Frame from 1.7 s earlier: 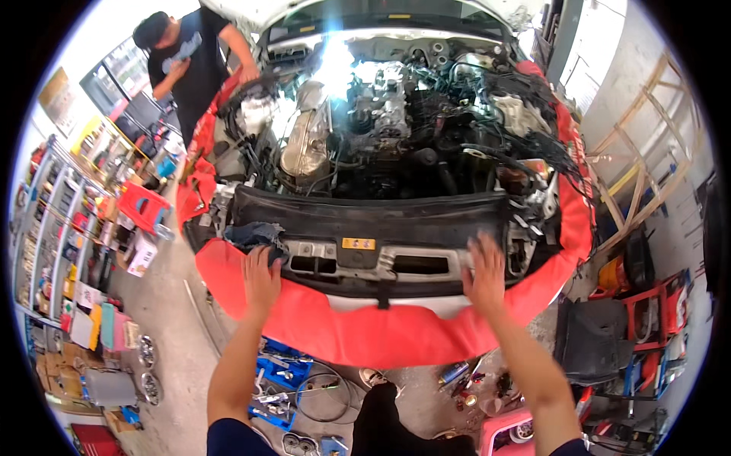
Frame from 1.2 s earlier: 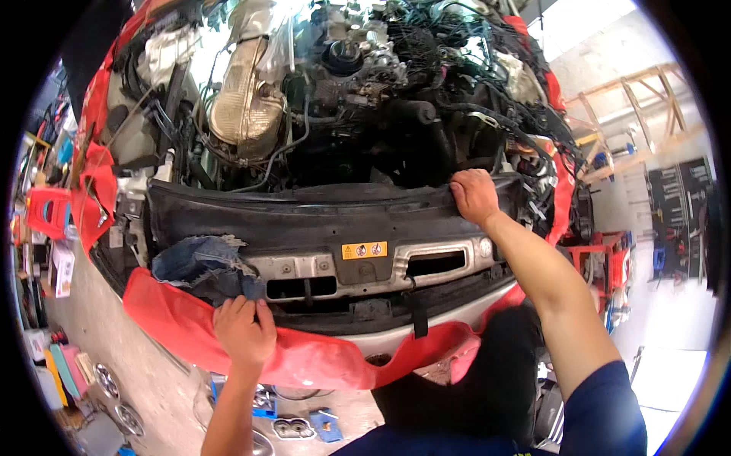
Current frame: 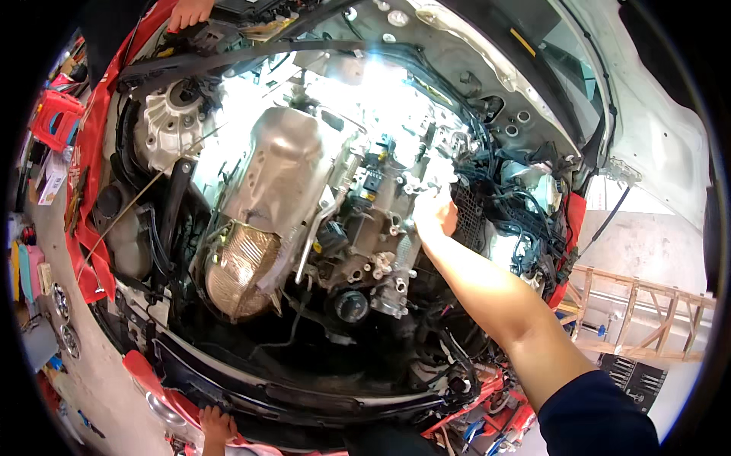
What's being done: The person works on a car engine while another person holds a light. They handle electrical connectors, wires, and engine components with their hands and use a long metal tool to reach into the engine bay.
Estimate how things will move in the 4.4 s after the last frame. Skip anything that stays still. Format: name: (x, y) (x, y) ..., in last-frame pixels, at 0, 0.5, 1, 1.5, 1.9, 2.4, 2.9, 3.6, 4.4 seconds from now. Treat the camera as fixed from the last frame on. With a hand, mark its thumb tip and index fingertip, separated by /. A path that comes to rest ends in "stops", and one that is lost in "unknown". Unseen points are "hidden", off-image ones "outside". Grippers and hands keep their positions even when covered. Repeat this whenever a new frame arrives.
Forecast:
left hand: (233, 420)/(226, 422) (203, 288)/(193, 282) (282, 168)/(249, 165) (280, 169)/(253, 159) (285, 165)/(262, 153) (264, 167)/(252, 160) (262, 169)/(250, 161) (258, 171)/(251, 163) (396, 168)/(406, 163)
right hand: (429, 190)/(442, 185) (439, 194)/(447, 190) (432, 202)/(442, 188) (449, 205)/(451, 195) (454, 184)/(422, 152) (434, 177)/(418, 172) (432, 178)/(424, 180) (425, 184)/(413, 184) (428, 165)/(420, 167)

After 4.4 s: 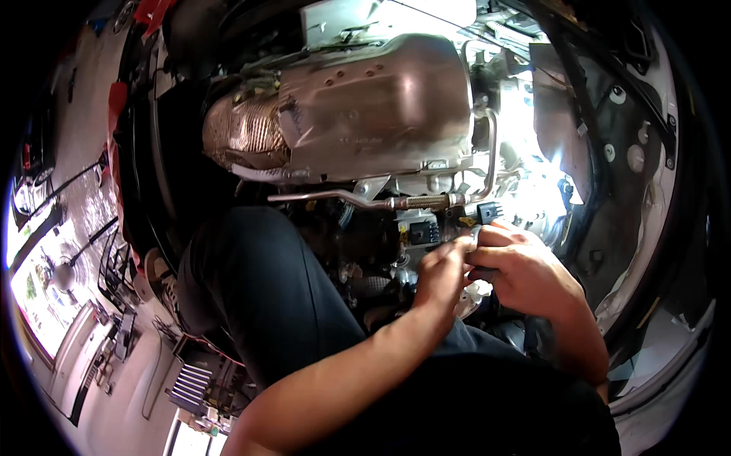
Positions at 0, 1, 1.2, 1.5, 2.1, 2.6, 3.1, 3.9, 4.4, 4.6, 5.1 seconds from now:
small black-handled pick tool: hidden (500, 255) (497, 264) (512, 271) hidden hidden hidden hidden hidden hidden hidden
left hand: (463, 232)/(476, 239) (480, 225)/(491, 228) (473, 223)/(484, 221) (478, 222)/(487, 217) (481, 226)/(489, 223) (487, 224)/(506, 228) (479, 236)/(474, 235) (470, 245)/(469, 224) (481, 234)/(473, 219) (486, 239)/(478, 222) (471, 272)/(459, 223)
right hand: (481, 279)/(475, 270) (492, 259)/(500, 235) (485, 266)/(491, 244) (496, 271)/(510, 265) (501, 229)/(510, 194) (504, 260)/(502, 249) (503, 278)/(507, 244) (477, 266)/(478, 239) (493, 243)/(489, 220) (507, 238)/(493, 220) (494, 248)/(493, 224)

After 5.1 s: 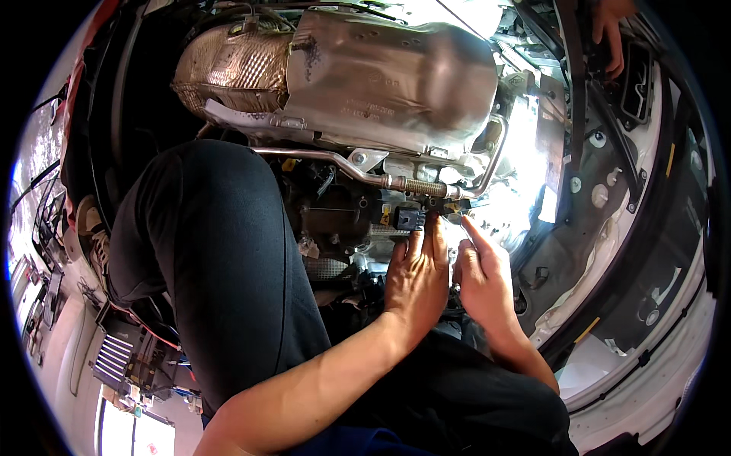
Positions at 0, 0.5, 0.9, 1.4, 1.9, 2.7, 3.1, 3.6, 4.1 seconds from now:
small black-handled pick tool: hidden (460, 258) (478, 269) (465, 262) (451, 255) (458, 253) (452, 252) (442, 239) (461, 233)
left hand: (433, 268)/(432, 217) (448, 263)/(430, 216) (458, 251)/(430, 213) (435, 261)/(424, 230) (442, 225)/(459, 212) (427, 252)/(431, 238) (413, 255)/(442, 232) (416, 242)/(437, 225) (421, 235)/(434, 217)
right hand: (462, 248)/(463, 225) (474, 225)/(470, 230) (494, 236)/(469, 223) (446, 282)/(464, 234) (447, 265)/(452, 247) (459, 267)/(454, 236) (446, 270)/(465, 227) (431, 257)/(454, 220) (449, 249)/(469, 220)

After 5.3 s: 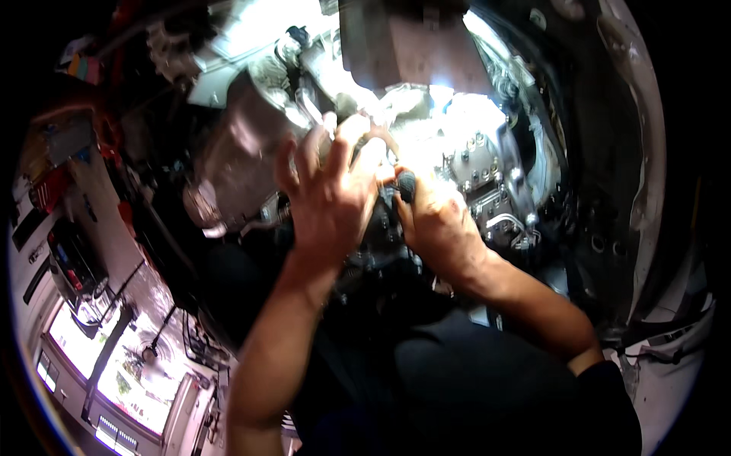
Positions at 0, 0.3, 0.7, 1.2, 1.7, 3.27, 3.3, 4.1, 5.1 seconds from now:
small black-handled pick tool: (405, 185) (412, 189) (409, 163) (423, 203) (422, 221) (452, 231) (451, 230) (472, 180) (433, 216)
left hand: (377, 171)/(370, 155) (378, 149)/(388, 116) (376, 126)/(371, 113) (379, 144)/(373, 127) (369, 248)/(353, 228) (368, 198)/(388, 192) (368, 198)/(386, 191) (381, 189)/(398, 191) (421, 197)/(417, 203)
right hand: (396, 201)/(404, 176) (400, 206)/(405, 177) (428, 184)/(391, 149) (451, 182)/(398, 176) (395, 225)/(418, 196) (454, 214)/(454, 253) (454, 217)/(454, 256) (439, 177)/(455, 199) (451, 244)/(429, 227)

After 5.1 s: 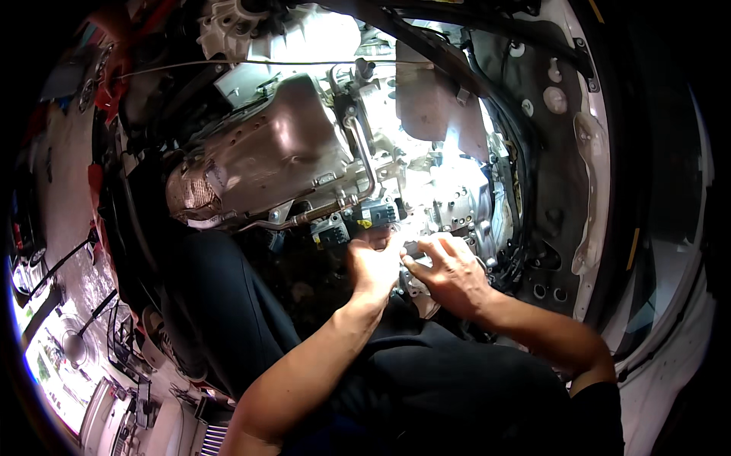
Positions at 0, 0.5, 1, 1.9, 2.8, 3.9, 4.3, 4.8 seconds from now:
small black-handled pick tool: (415, 249) (413, 272) (408, 277) (408, 264) (432, 242) hidden hidden hidden
left hand: (404, 233)/(399, 237) (385, 243)/(383, 240) (388, 244)/(381, 243) (381, 261)/(372, 225) (390, 225)/(408, 237) (397, 242)/(411, 254) (398, 232)/(415, 224) (407, 236)/(421, 233)
right hand: (426, 274)/(411, 257) (417, 241)/(404, 249) (409, 256)/(401, 261) (405, 234)/(399, 242) (426, 222)/(426, 227) (433, 204)/(433, 190) (395, 233)/(398, 210) (405, 232)/(410, 219)

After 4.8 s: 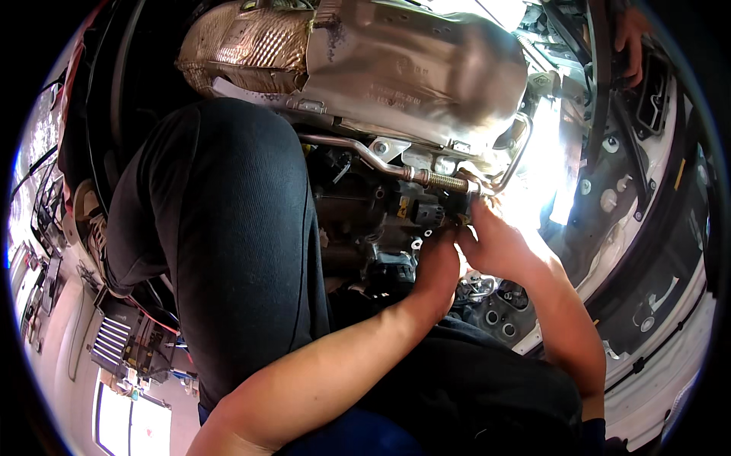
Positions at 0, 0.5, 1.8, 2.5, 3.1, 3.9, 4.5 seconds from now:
small black-handled pick tool: hidden hidden hidden hidden (446, 266) (460, 243) (476, 221)
left hand: (449, 229)/(462, 234) (450, 231)/(463, 231) (449, 239)/(455, 258) (447, 236)/(458, 246) (423, 216)/(429, 223) (414, 215)/(424, 224) (444, 194)/(460, 200)
right hand: (466, 232)/(475, 222) (464, 240)/(467, 218) (467, 230)/(469, 216) (465, 234)/(452, 203) (471, 226)/(467, 233) (489, 231)/(483, 228) (537, 232)/(517, 214)

